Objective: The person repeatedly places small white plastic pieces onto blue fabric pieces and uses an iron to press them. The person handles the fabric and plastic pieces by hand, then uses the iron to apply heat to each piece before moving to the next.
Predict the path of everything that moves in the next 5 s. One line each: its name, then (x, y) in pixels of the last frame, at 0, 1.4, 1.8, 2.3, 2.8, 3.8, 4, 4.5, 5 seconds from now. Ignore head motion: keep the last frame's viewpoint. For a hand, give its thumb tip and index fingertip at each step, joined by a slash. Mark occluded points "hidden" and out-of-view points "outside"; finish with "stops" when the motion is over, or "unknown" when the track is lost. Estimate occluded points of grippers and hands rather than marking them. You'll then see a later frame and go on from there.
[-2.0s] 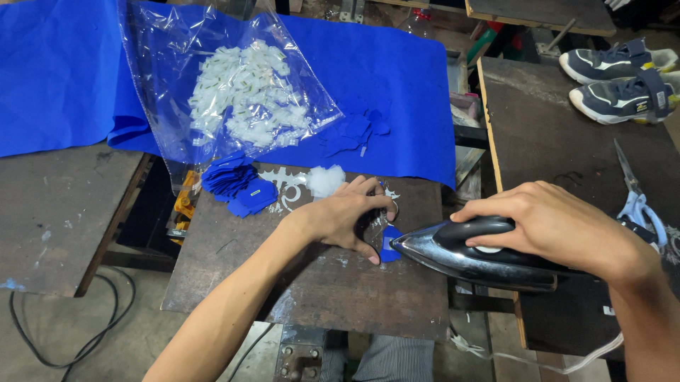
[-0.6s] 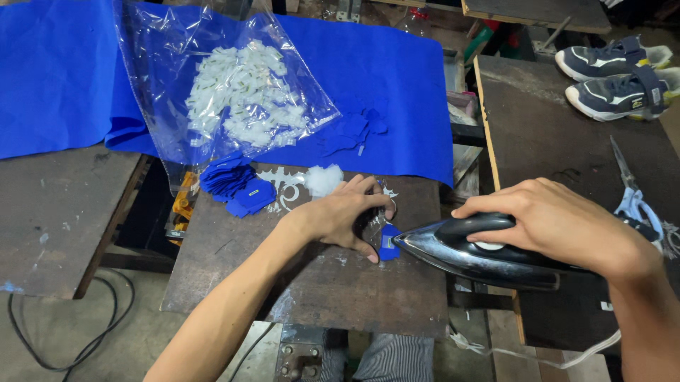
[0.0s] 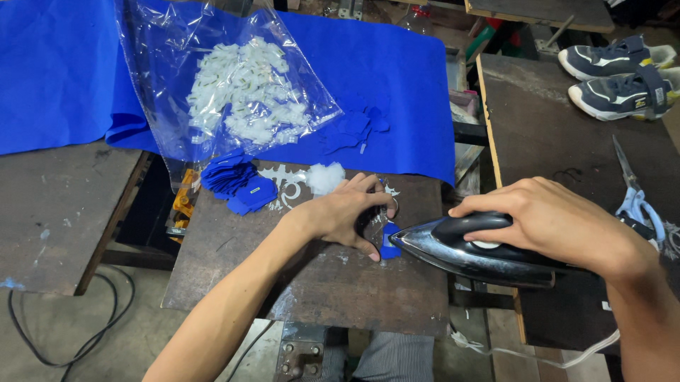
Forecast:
black clothes iron: (481, 250) (481, 249) (481, 252) (549, 234) (629, 216) (608, 236) stops
small blue fabric piece: (390, 241) (390, 240) (390, 240) (393, 241) (395, 242) (396, 246) (395, 244) (392, 240) (398, 214)
small translucent plastic label film: (388, 241) (388, 241) (388, 241) (388, 241) (388, 241) (392, 243) (392, 241) (390, 240) (396, 213)
left hand: (376, 266)/(389, 219) (376, 266)/(389, 219) (376, 265)/(389, 219) (378, 264)/(390, 218) (389, 263)/(391, 226) (393, 234)/(405, 227) (392, 232)/(409, 221) (366, 207)/(382, 183) (392, 201)/(398, 180)
right hand: (470, 241)/(455, 215) (470, 241)/(456, 218) (468, 241)/(454, 221) (561, 216)/(571, 182) (666, 213)/(651, 237) (671, 325)/outside (492, 250)/(495, 244) (395, 230)/(386, 218) (409, 211)/(406, 199)

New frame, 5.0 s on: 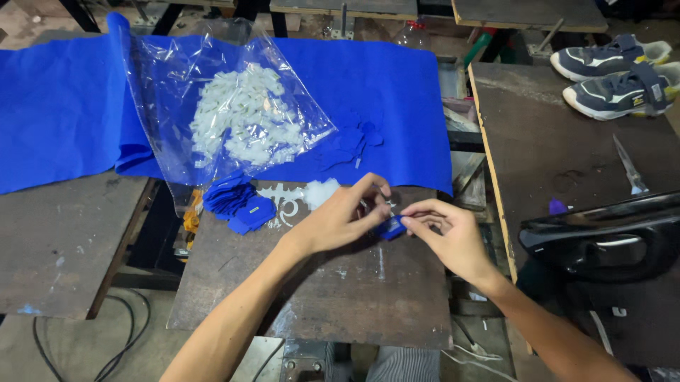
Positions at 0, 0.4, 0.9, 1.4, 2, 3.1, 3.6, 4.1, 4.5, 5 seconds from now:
small blue fabric piece: (392, 227) (393, 222) (396, 228) (394, 232) (395, 232) (395, 230) (399, 227) (401, 231) (399, 232) (266, 210)
small translucent plastic label film: (392, 225) (392, 220) (396, 227) (394, 231) (393, 232) (323, 197) hidden hidden hidden hidden
left hand: (384, 214)/(390, 193) (390, 226)/(398, 204) (395, 230)/(408, 212) (395, 236)/(408, 218) (395, 231)/(404, 223) (325, 195)/(330, 192) (401, 233)/(406, 194) (397, 236)/(408, 196) (394, 228)/(405, 198) (269, 202)/(271, 179)

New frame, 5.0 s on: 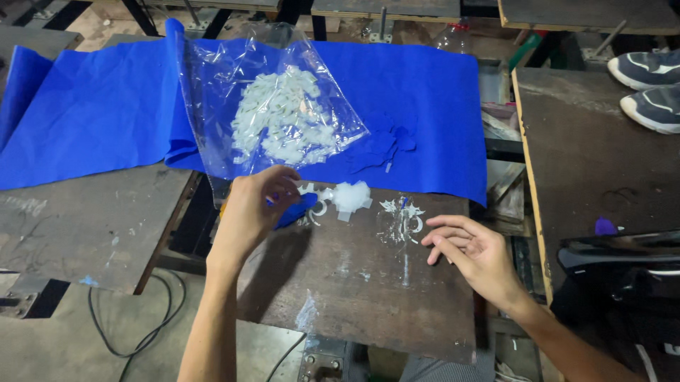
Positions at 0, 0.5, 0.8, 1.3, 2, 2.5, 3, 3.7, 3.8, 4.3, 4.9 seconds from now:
small blue fabric piece: (296, 209) (287, 212) hidden hidden hidden hidden (281, 210) stops
small translucent plastic label film: hidden hidden hidden hidden hidden hidden (387, 185) (430, 228) (428, 231) (424, 231) (429, 229)
left hand: (300, 202)/(303, 180) (278, 207)/(286, 186) (308, 190)/(316, 175) (315, 153)/(321, 151) (301, 155)/(313, 149) (300, 156)/(309, 149) (370, 192)/(380, 177) (361, 163)/(367, 149) (359, 164)/(361, 147) (357, 161)/(364, 142) (348, 148)/(355, 139)

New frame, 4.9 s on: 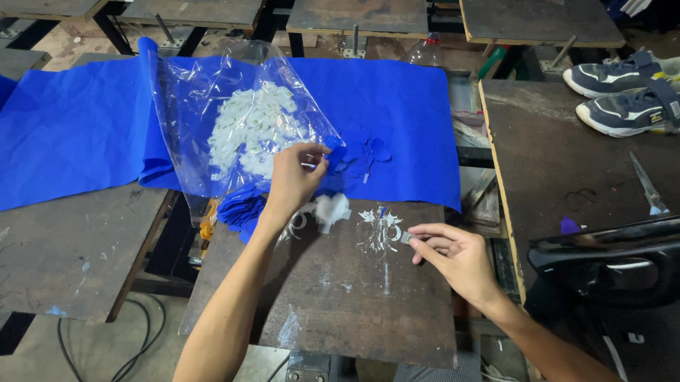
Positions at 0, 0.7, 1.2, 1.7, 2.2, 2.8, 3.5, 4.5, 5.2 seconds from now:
small blue fabric piece: (335, 157) (405, 214) (403, 244) (401, 262) (393, 269) stops
small translucent plastic label film: (407, 238) (412, 235) (415, 235) (403, 242) (388, 250) (388, 250) (392, 247) (401, 238) (400, 241)
left hand: (326, 162)/(331, 152) (406, 220)/(402, 206) (401, 257)/(404, 246) (394, 264)/(398, 248) (374, 250)/(374, 230) (374, 250)/(378, 222) (378, 239)/(381, 219) (394, 242)/(400, 225) (396, 247)/(403, 227)
right hand: (414, 244)/(412, 227) (415, 241)/(417, 234) (418, 239)/(420, 229) (409, 246)/(410, 236) (395, 250)/(391, 247) (397, 252)/(393, 250) (399, 253)/(397, 245) (401, 249)/(401, 242) (403, 248)/(404, 243)

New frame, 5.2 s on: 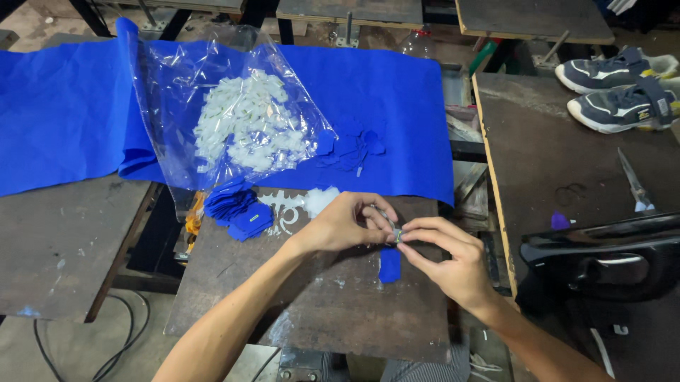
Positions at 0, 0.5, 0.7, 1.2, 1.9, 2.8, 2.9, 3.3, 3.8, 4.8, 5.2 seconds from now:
small translucent plastic label film: (396, 236) (395, 240) (397, 248) (387, 262) stops
left hand: (392, 242)/(399, 221) (384, 244)/(392, 221) (380, 248)/(386, 228) (380, 287)/(383, 247) (382, 284)/(386, 244) (380, 283)/(386, 244) (380, 283)/(386, 244) (381, 283)/(385, 246) (381, 283)/(387, 244) (376, 283)/(388, 235) (376, 285)/(384, 243)
right hand: (399, 243)/(401, 238) (400, 248)/(399, 242) (402, 256)/(400, 251) (392, 269)/(390, 261) (392, 269)/(388, 256) (391, 268)/(387, 255) (390, 268)/(387, 255) (390, 268)/(386, 255) (391, 269)/(387, 256) (400, 271)/(413, 259) (392, 269)/(401, 260)

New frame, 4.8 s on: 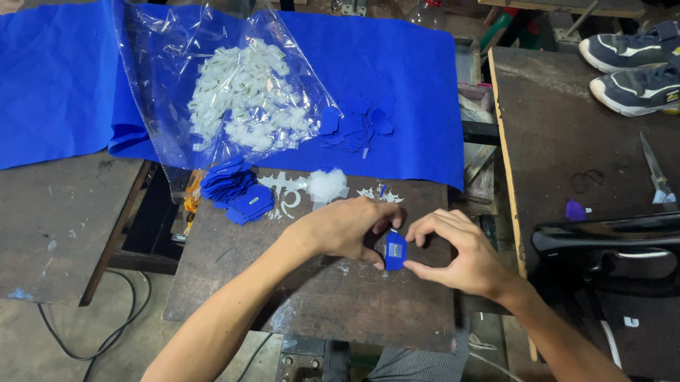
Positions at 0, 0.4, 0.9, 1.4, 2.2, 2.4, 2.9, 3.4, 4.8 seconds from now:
black clothes iron: (615, 255) (615, 255) (615, 255) (615, 255) (615, 255) (617, 243) (633, 230) (509, 251) (494, 263)
left hand: (381, 272)/(394, 222) (381, 273)/(390, 230) (380, 273)/(387, 233) (381, 273)/(388, 233) (389, 276)/(402, 236) (387, 276)/(400, 238) (383, 275)/(399, 235) (377, 272)/(390, 227) (377, 275)/(392, 229)
right hand: (407, 261)/(421, 248) (399, 258)/(409, 249) (398, 258)/(408, 250) (398, 259)/(408, 246) outside (643, 262)/outside outside (516, 254)/(511, 221) (469, 259)/(461, 232)

